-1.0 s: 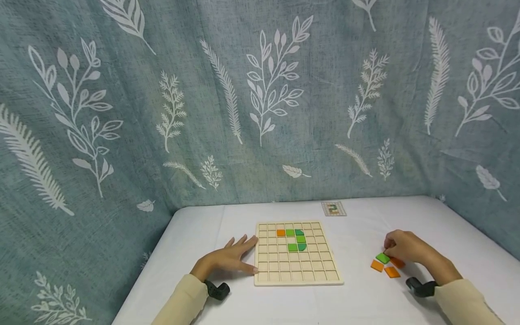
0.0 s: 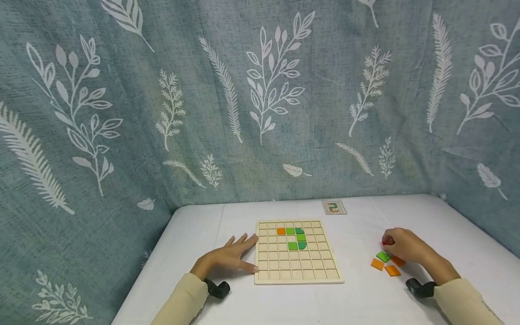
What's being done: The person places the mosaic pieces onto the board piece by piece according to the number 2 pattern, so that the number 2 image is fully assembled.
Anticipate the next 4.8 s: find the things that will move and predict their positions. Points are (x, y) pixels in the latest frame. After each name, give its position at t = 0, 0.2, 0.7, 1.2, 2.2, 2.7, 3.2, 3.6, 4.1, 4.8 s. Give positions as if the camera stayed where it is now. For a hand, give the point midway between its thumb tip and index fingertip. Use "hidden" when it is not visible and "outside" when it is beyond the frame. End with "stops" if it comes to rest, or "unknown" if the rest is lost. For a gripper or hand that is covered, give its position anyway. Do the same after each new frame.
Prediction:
red quarter-circle mosaic piece: (386, 243) (384, 242) (378, 238) (360, 237) (316, 233) (297, 237) (285, 242) (282, 245) stops
right hand: (385, 244) (384, 242) (377, 240) (359, 237) (318, 233) (300, 237) (289, 241) (287, 244) stops

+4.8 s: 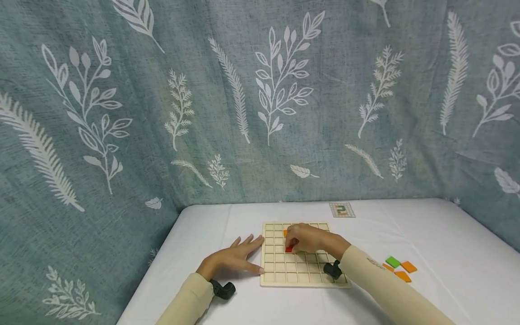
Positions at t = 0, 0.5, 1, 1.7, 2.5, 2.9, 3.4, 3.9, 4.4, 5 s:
right hand: (294, 249) (292, 248) (301, 239) (350, 241) (402, 255) (394, 260) (394, 264) (395, 263) (396, 256) (392, 253)

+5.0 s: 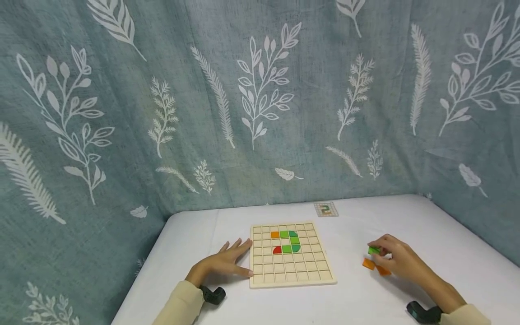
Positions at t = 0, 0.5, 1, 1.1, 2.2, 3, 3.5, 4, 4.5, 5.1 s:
green square mosaic piece: (374, 251) (372, 251) (359, 249) (354, 249) (289, 243) (277, 248) (277, 255) stops
right hand: (372, 247) (371, 252) (359, 247) (354, 246) (291, 241) (280, 248) (279, 252) (279, 254) stops

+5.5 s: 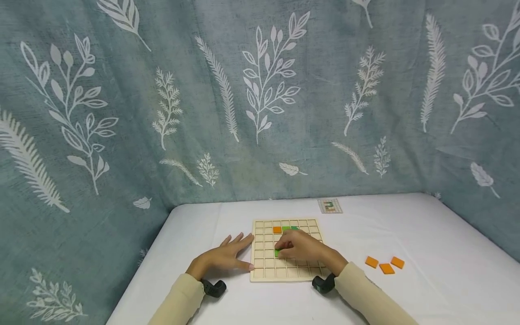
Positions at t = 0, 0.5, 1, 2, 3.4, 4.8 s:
orange square mosaic piece: (397, 263) (397, 263) (397, 263) (397, 263) (398, 262) (392, 251)
right hand: (282, 250) (289, 241) (335, 234) (398, 251) (397, 259) (389, 248)

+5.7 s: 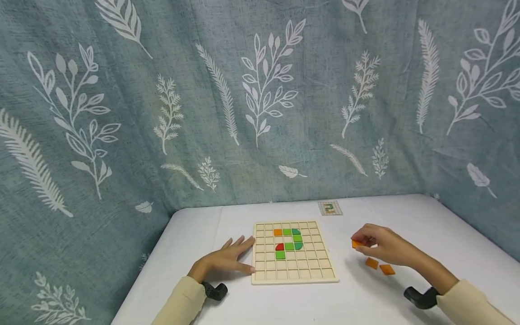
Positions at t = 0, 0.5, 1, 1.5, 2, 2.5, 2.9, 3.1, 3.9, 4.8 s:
orange square mosaic piece: (357, 244) (327, 240) (306, 244) (291, 249) (282, 253) (281, 258) (280, 262) stops
right hand: (356, 243) (328, 239) (308, 243) (294, 247) (285, 251) (282, 255) (284, 260) stops

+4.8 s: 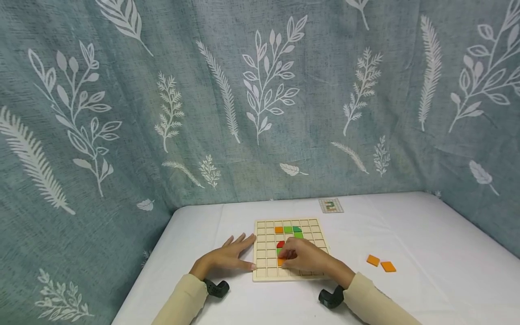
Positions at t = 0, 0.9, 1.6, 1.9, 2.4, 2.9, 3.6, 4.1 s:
right hand: (285, 259) (333, 247) (391, 261) (389, 262) (388, 263) (387, 263) (388, 262) (387, 258)

